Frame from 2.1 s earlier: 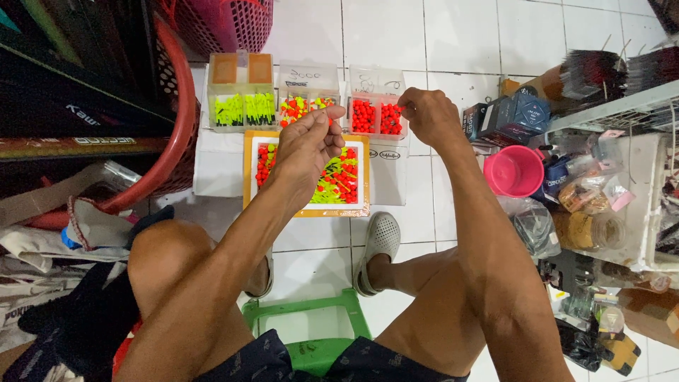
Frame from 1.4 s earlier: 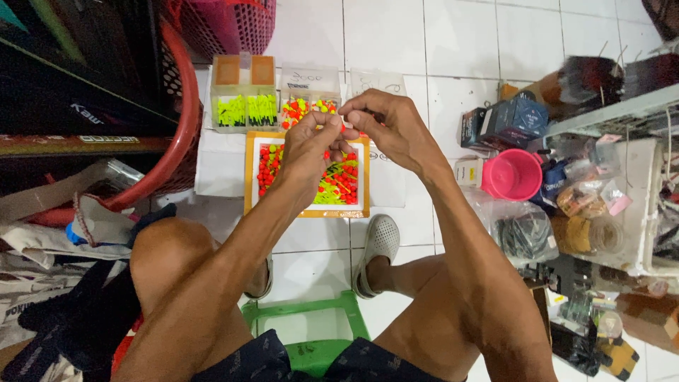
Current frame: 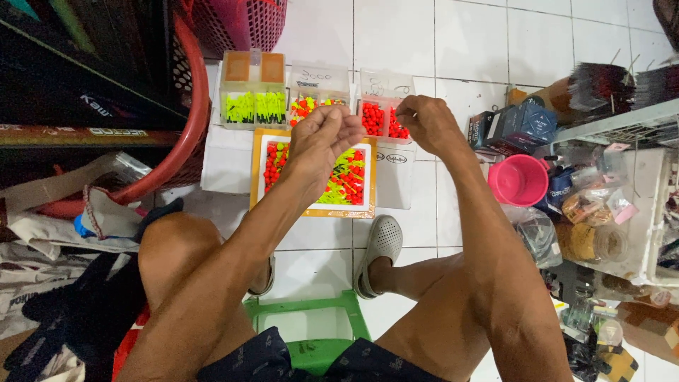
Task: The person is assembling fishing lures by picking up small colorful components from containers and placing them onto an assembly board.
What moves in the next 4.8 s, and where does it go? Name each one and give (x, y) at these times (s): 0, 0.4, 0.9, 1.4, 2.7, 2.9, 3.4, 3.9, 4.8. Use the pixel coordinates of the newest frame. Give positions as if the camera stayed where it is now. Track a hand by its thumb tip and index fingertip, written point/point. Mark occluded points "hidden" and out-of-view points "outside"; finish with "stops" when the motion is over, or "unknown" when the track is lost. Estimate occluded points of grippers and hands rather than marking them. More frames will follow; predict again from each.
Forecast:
small red fishing float: hidden hidden hidden hidden hidden hidden (329, 155) (345, 123) (360, 115)
left hand: (336, 114)/(348, 109) (327, 115)/(340, 105) (334, 130)/(330, 94) (336, 110)/(329, 84) (326, 107)/(326, 80) (323, 106)/(327, 80) (312, 121)/(333, 92) (332, 125)/(345, 110) (346, 117)/(354, 106)
right hand: (403, 120)/(399, 115) (394, 109)/(386, 101) (342, 137)/(334, 127) (408, 117)/(404, 110) (341, 175)/(342, 176) (337, 176)/(339, 176) (333, 158)/(326, 157) (340, 130)/(342, 119) (359, 118)/(357, 109)

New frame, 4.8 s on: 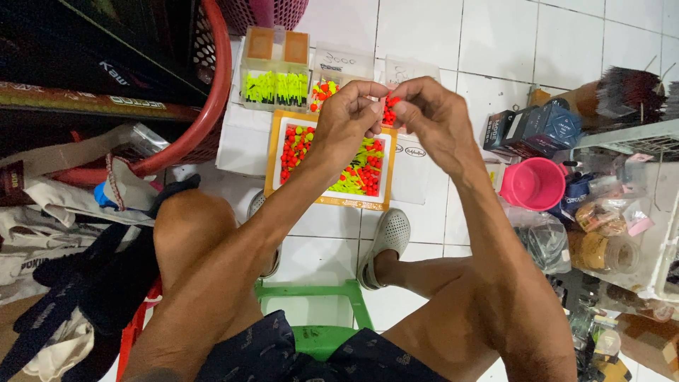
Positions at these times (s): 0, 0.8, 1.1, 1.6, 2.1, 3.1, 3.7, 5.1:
small red fishing float: (393, 103) (433, 111) (434, 109) hidden hidden hidden hidden hidden
small red fishing float: hidden hidden hidden hidden hidden (414, 107) (432, 104) hidden
left hand: (377, 104)/(386, 93) (364, 92)/(377, 81) stops
right hand: (392, 106)/(390, 96) (442, 115)/(435, 108) (444, 113)/(439, 106) (372, 153)/(368, 148) (357, 167)/(347, 170) (415, 101)/(411, 96) (438, 98)/(437, 92) (369, 159)/(371, 159)

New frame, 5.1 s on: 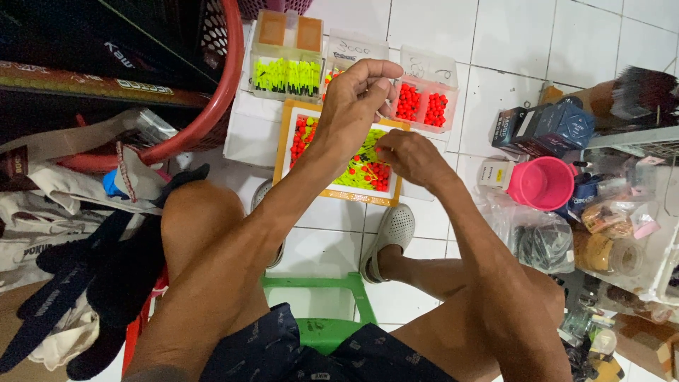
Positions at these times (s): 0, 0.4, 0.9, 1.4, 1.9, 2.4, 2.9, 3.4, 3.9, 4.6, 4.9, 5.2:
small red fishing float: hidden (391, 122) (451, 82) (456, 92) (452, 98) hidden hidden hidden hidden hidden hidden hidden
right hand: (382, 153)/(383, 153) (390, 129)/(385, 120) (452, 86)/(445, 87) (456, 94)/(450, 91) (453, 104)/(450, 95) (393, 121)/(394, 123) (369, 160)/(368, 163) (364, 159)/(369, 165) (438, 103)/(437, 97) (447, 107)/(448, 94) (445, 102)/(441, 94) (378, 161)/(376, 155)

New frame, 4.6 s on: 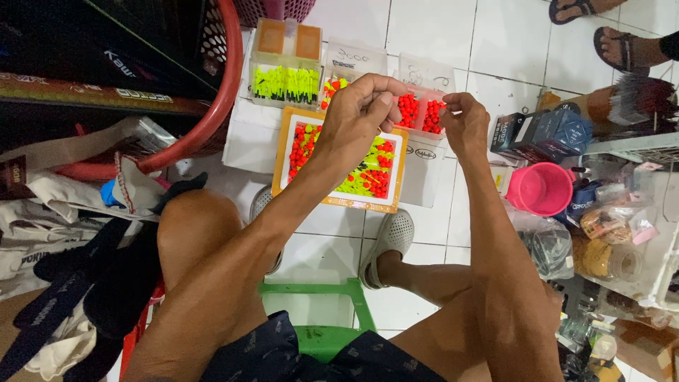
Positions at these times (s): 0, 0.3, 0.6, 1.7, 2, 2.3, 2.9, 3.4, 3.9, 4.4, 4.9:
small red fishing float: hidden hidden hidden hidden (364, 150) (372, 137) (372, 135) (383, 126) (455, 99) (453, 104) (431, 103)
left hand: (387, 98)/(404, 93) (387, 97)/(408, 94) (384, 97)/(407, 95) (383, 93)/(405, 90) (379, 90)/(400, 86) (374, 83)/(394, 78) stops
right hand: (446, 113)/(447, 101) (443, 109)/(439, 102) (377, 168)/(375, 162) (369, 166)/(358, 160) (365, 151)/(360, 153) (371, 141)/(363, 133) (373, 141)/(365, 129) (384, 133)/(375, 118) (456, 103)/(452, 97) (458, 108)/(450, 102) (438, 108)/(428, 99)

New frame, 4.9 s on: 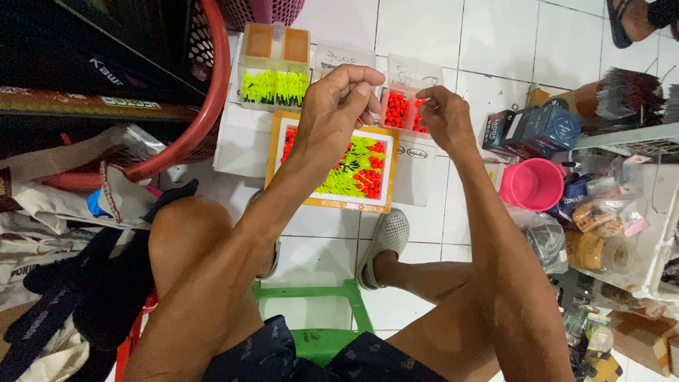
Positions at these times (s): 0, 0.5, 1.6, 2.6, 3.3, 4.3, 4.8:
small red fishing float: hidden hidden hidden hidden (360, 157) (379, 159) (377, 157)
left hand: (363, 89)/(383, 83) (367, 90)/(388, 85) (331, 240)/(330, 240) (339, 225)/(336, 223) (344, 206)/(352, 204) (356, 210)/(362, 208) (357, 212)/(363, 210)
right hand: (427, 108)/(417, 99) (406, 144)/(399, 139) (369, 196)/(364, 188) (321, 166)/(313, 161) (356, 162)/(356, 156) (396, 147)/(372, 141) (378, 163)/(374, 149)

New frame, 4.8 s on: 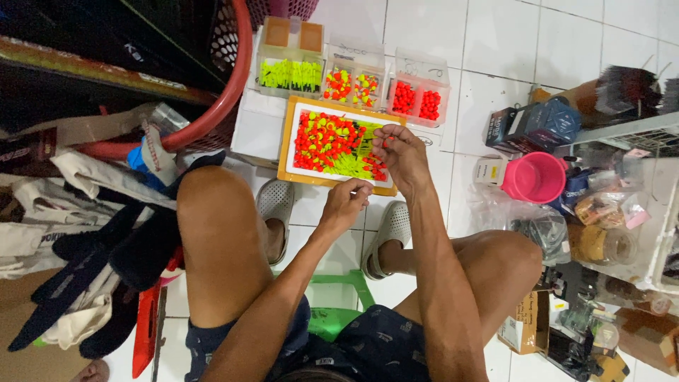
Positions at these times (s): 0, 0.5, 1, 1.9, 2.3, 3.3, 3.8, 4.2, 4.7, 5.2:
small red fishing float: (386, 136) (418, 121) (450, 106) hidden hidden hidden hidden hidden hidden hidden
small red fishing float: hidden hidden hidden hidden (421, 95) (466, 71) (451, 100) (454, 100) hidden hidden
left hand: (366, 189)/(372, 188) (366, 191)/(372, 189) (369, 194)/(376, 193) (369, 196)/(376, 195) (369, 196)/(375, 193) (373, 200)/(379, 201) stops
right hand: (387, 142)/(383, 129) (410, 112)/(398, 116) (452, 104)/(451, 93) (422, 103)/(417, 101) (419, 104)/(413, 96) (474, 49)/(457, 73) (452, 104)/(448, 100) (452, 110)/(447, 104) (448, 99)/(440, 89) (369, 137)/(362, 133)

